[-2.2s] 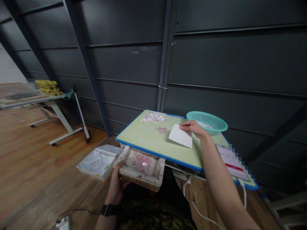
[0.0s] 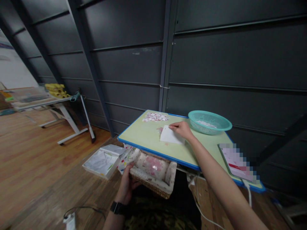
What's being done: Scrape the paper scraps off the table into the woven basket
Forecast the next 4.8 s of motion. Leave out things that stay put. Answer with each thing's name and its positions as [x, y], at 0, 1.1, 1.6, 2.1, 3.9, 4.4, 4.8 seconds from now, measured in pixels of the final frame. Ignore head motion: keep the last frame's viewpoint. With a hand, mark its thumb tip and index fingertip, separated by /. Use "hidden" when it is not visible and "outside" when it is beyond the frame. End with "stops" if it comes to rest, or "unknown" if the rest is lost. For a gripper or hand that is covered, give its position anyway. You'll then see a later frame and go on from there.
white plastic scraper: [172, 135] [180, 154] [175, 157] [175, 155] [177, 154] [177, 151] [177, 148]
right hand: [171, 126]/[169, 127] [165, 138]/[164, 139] [164, 141]/[162, 144] [163, 137]/[162, 140] [167, 137]/[161, 137] [165, 134]/[163, 135] [166, 131]/[165, 133]

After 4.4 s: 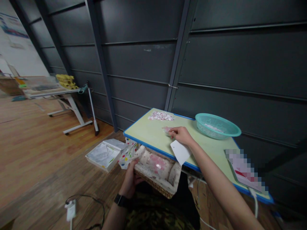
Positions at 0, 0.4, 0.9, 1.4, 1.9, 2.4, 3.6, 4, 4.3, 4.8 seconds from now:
white plastic scraper: [181, 151] [181, 149] [186, 137] [182, 138] [178, 137] [167, 143] [185, 124] [178, 126] [180, 127] [183, 126]
right hand: [170, 134]/[168, 134] [171, 131]/[170, 132] [188, 121]/[192, 128] [180, 128]/[182, 129] [179, 130]/[176, 129] [167, 138]/[164, 135] [190, 121]/[190, 116] [178, 125]/[175, 122] [185, 126]/[181, 123] [185, 122]/[184, 120]

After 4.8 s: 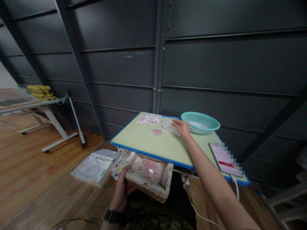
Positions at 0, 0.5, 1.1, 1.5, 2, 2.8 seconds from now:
white plastic scraper: [171, 127] [169, 130] [171, 131] [170, 132] [171, 132] [168, 134]
right hand: [173, 123]/[171, 121] [170, 124]/[169, 124] [171, 123]/[170, 124] [169, 125]/[169, 125] [170, 125]/[170, 125] [167, 126]/[167, 126]

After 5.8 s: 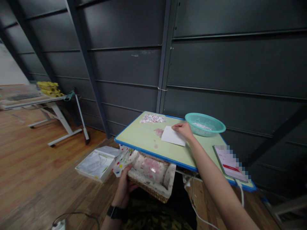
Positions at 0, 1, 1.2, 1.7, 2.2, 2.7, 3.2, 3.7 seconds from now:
white plastic scraper: [173, 136] [166, 137] [162, 140] [161, 145] [162, 141] [178, 129] [174, 135] [174, 134]
right hand: [172, 128]/[172, 128] [167, 130]/[168, 131] [162, 132]/[165, 133] [160, 137]/[163, 137] [163, 132]/[164, 133] [182, 122]/[182, 123] [175, 126]/[176, 128] [175, 125]/[176, 128]

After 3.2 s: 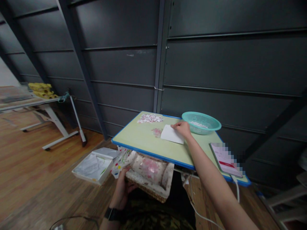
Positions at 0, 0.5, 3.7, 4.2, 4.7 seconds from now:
white plastic scraper: [172, 134] [171, 133] [163, 144] [169, 133] [167, 134]
right hand: [172, 125]/[173, 128] [172, 124]/[173, 127] [161, 136]/[162, 137] [170, 125]/[170, 126] [167, 126]/[168, 128]

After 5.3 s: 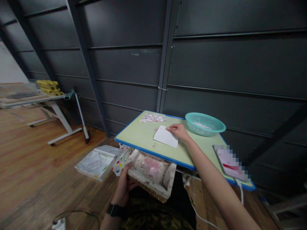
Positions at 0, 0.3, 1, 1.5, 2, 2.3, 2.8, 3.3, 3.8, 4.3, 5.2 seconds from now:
white plastic scraper: [166, 137] [162, 143] [167, 132] [168, 135] [167, 137] [165, 138] [166, 133] [165, 137] [163, 140] [161, 138] [167, 133]
right hand: [165, 129]/[167, 131] [161, 136]/[164, 138] [170, 125]/[168, 126] [169, 127]/[168, 128] [166, 128]/[166, 130] [165, 130]/[165, 131] [167, 125]/[168, 127] [165, 128]/[166, 129] [162, 131]/[163, 133] [163, 129]/[163, 130] [169, 125]/[168, 126]

